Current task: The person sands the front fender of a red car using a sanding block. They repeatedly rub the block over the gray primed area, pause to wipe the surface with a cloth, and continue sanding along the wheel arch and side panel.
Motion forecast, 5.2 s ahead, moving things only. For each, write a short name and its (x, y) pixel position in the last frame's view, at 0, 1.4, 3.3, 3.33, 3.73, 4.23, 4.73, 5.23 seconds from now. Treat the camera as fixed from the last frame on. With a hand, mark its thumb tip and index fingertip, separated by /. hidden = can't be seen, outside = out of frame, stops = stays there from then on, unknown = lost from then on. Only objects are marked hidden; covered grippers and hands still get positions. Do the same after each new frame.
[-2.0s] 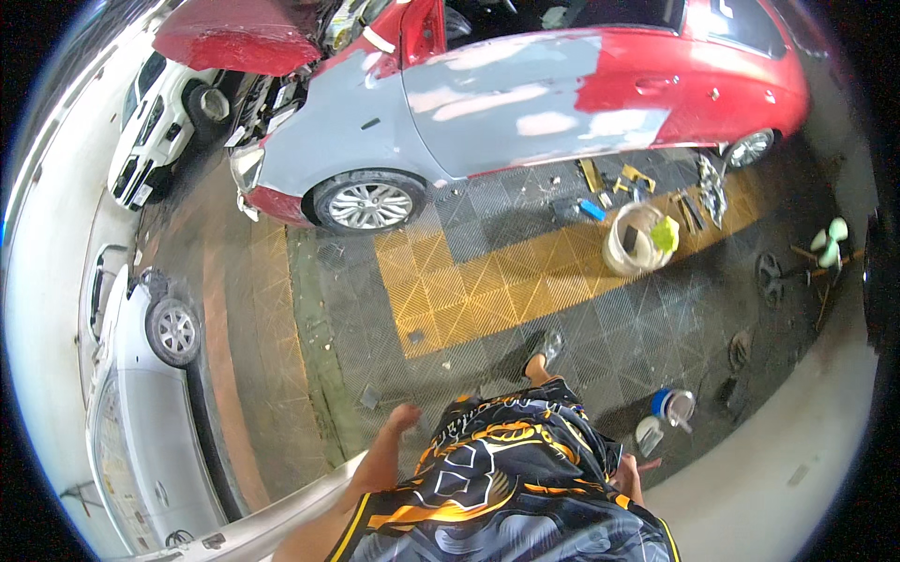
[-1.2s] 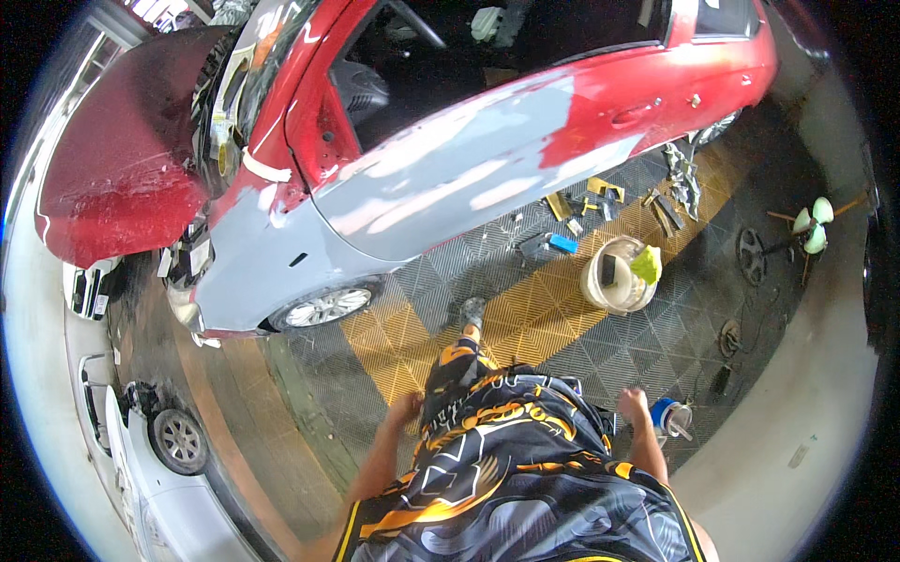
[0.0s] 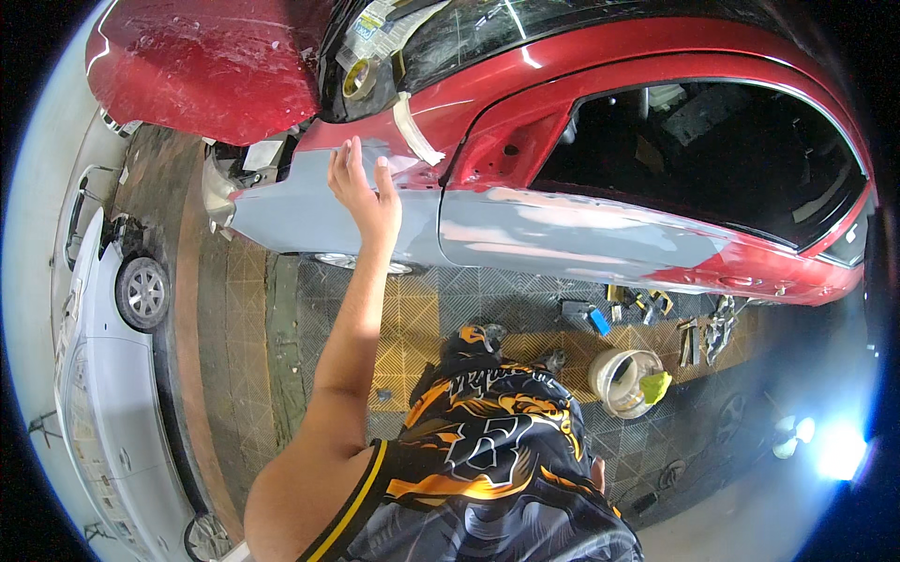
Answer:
strip of off-white masking tape: (413, 135) (413, 135) (413, 135) (419, 134) (422, 129) (384, 119) (375, 83) (359, 94)
left hand: (384, 162)/(359, 139) (368, 333)/(364, 333) (317, 195)/(327, 180) (314, 189)/(324, 175) (331, 175)/(345, 165) (368, 149)/(383, 125) (332, 59)/(348, 55) (324, 48)/(341, 49)
right hand: (591, 450)/(587, 452) (625, 427)/(569, 407) (453, 169)/(466, 166) (449, 167)/(464, 167) (451, 160)/(456, 162) (368, 159)/(375, 156) (444, 170)/(458, 161) (445, 167)/(452, 166)

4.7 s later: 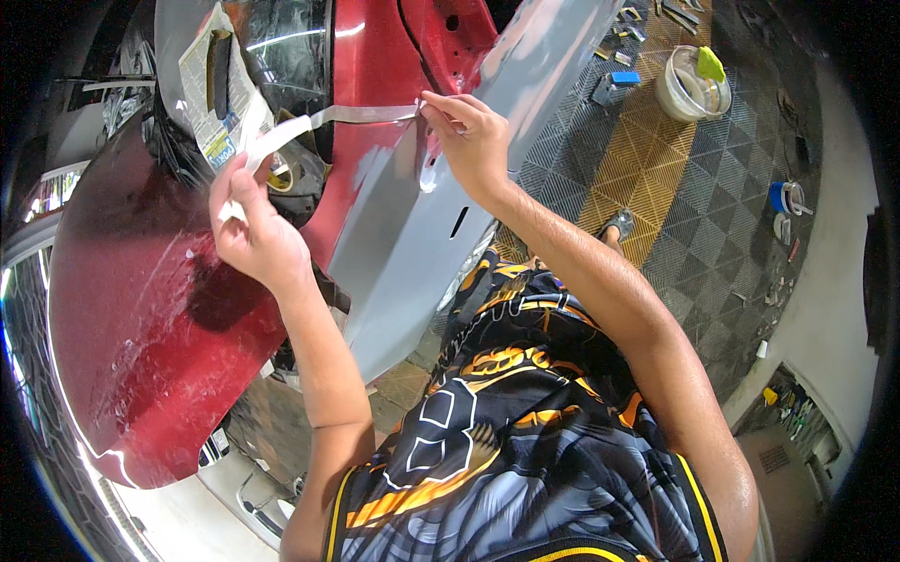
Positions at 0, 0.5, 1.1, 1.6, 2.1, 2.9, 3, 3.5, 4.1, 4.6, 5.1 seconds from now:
strip of off-white masking tape: (288, 131) (291, 157) (297, 194) (384, 259) (403, 264) (425, 259) (426, 260) (440, 255) (442, 257) (445, 260) (447, 250)
left hand: (230, 177)/(236, 160) (211, 182)/(223, 162) (230, 200)/(249, 171) (381, 239)/(385, 235) (387, 247)/(387, 256) (406, 246)/(406, 255) (408, 247)/(407, 255) (420, 241)/(419, 247) (434, 240)/(429, 247) (438, 242)/(435, 248) (437, 231)/(433, 238)
right hand: (432, 111)/(429, 93) (428, 111)/(431, 102) (311, 290)/(302, 277) (400, 234)/(400, 235) (408, 107)/(430, 108) (424, 112)/(429, 106) (420, 110)/(425, 102) (419, 110)/(423, 103) (424, 99)/(426, 97) (426, 98)/(424, 99) (424, 107)/(422, 102)

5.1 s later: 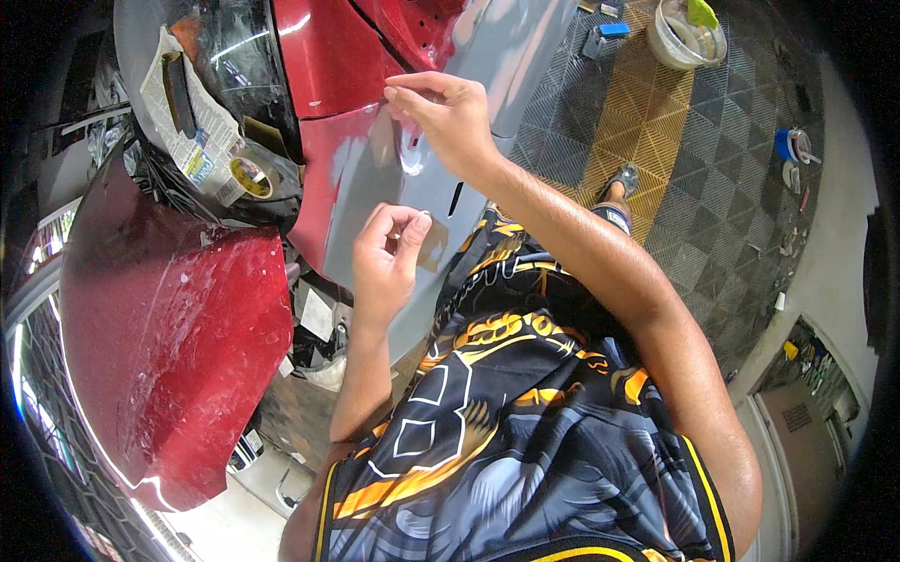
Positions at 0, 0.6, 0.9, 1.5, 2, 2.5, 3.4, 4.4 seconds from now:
strip of off-white masking tape: (433, 243) (434, 244) (419, 247) (414, 265) (425, 264) (443, 263) (444, 257) (457, 253)
left hand: (426, 218)/(423, 225) (425, 220)/(422, 229) (395, 226)/(408, 234) (391, 224)/(396, 241) (397, 228)/(404, 246) (405, 230)/(416, 246) (403, 230)/(419, 245) (420, 222)/(432, 242)
right hand: (393, 90)/(390, 84) (393, 92)/(394, 88) (407, 193)/(408, 181) (288, 50)/outside (441, 59)/(447, 33) (361, 86)/(327, 88) (354, 85)/(321, 92) (348, 87)/(314, 95)

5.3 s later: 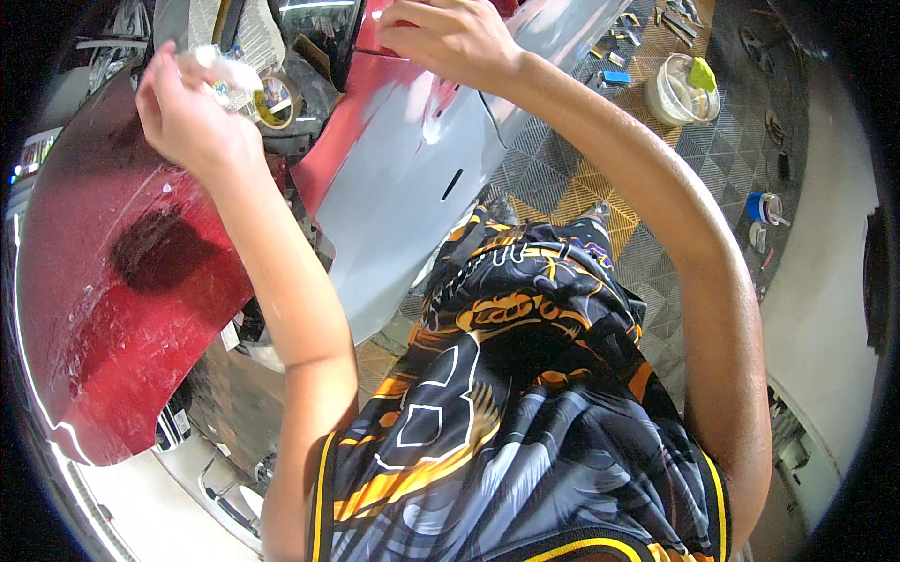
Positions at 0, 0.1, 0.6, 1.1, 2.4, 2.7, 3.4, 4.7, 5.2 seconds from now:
strip of off-white masking tape: (222, 73) (227, 50) (253, 57) (250, 70) stops
left hand: (163, 58)/(172, 45) (179, 19)/(186, 15) outside (170, 7)/outside (413, 52)/outside (302, 100)/(263, 70) (462, 235)/(457, 224) (451, 57)/(396, 75) (433, 80)/(420, 77)
right hand: (415, 54)/(385, 44) (403, 52)/(372, 43) (407, 41)/(374, 32) (446, 72)/(420, 61) (617, 225)/(610, 223) (616, 244)/(613, 244) (650, 250)/(649, 255) (708, 83)/(705, 88) (704, 94)/(702, 97)

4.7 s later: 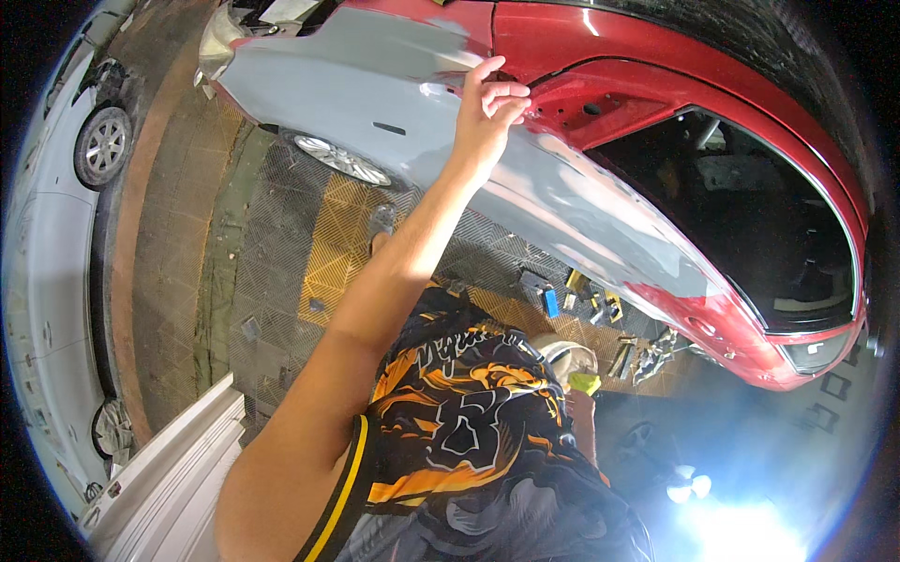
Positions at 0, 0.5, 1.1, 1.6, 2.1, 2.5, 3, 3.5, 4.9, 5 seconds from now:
left hand: (522, 100)/(498, 61) (498, 94)/(500, 86) (349, 319)/(344, 318) (373, 256)/(368, 255) (336, 283)/(333, 280) (343, 261)/(341, 257) (474, 226)/(478, 209) (530, 189)/(563, 158) (540, 201)/(570, 177) (513, 182)/(543, 157)
right hand: (575, 390)/(569, 388) (562, 387)/(558, 387) (527, 388)/(526, 385) (531, 375)/(527, 373) (497, 391)/(494, 393) (489, 395)/(487, 395) (498, 389)/(494, 386) (508, 406)/(502, 403) (483, 429)/(479, 427) (506, 421)/(500, 418)

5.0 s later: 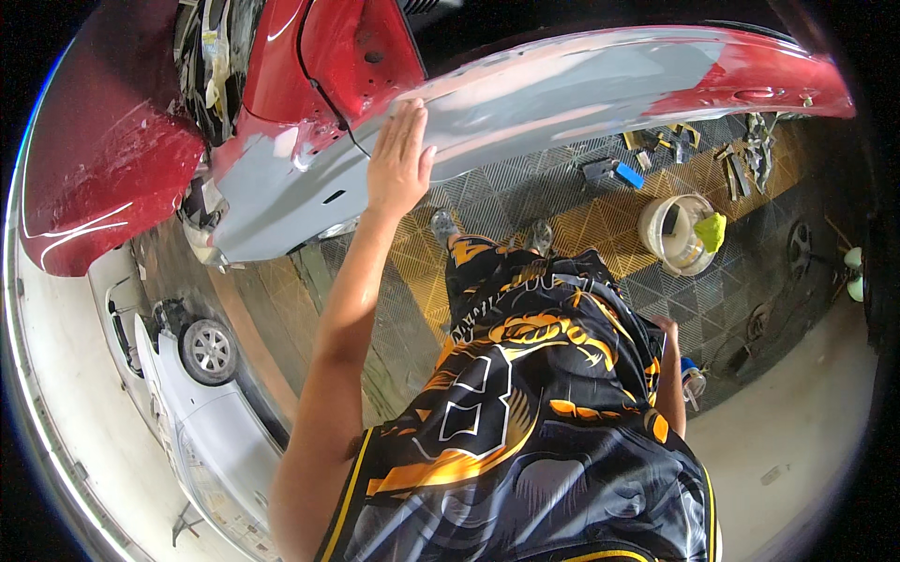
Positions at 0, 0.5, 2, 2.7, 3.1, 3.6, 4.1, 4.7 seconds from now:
left hand: (429, 146)/(419, 109) (405, 160)/(379, 126) (659, 87)/(670, 41) (417, 151)/(407, 120) (412, 332)/(406, 332) (403, 284)/(402, 282) (527, 331)/(526, 317) (455, 347)/(453, 343)
right hand: (654, 314)/(648, 313) (639, 310)/(634, 305) (635, 322)/(633, 317) (590, 363)/(588, 364) (626, 355)/(627, 347) (573, 426)/(571, 420) (600, 430)/(601, 426) (648, 364)/(647, 359)

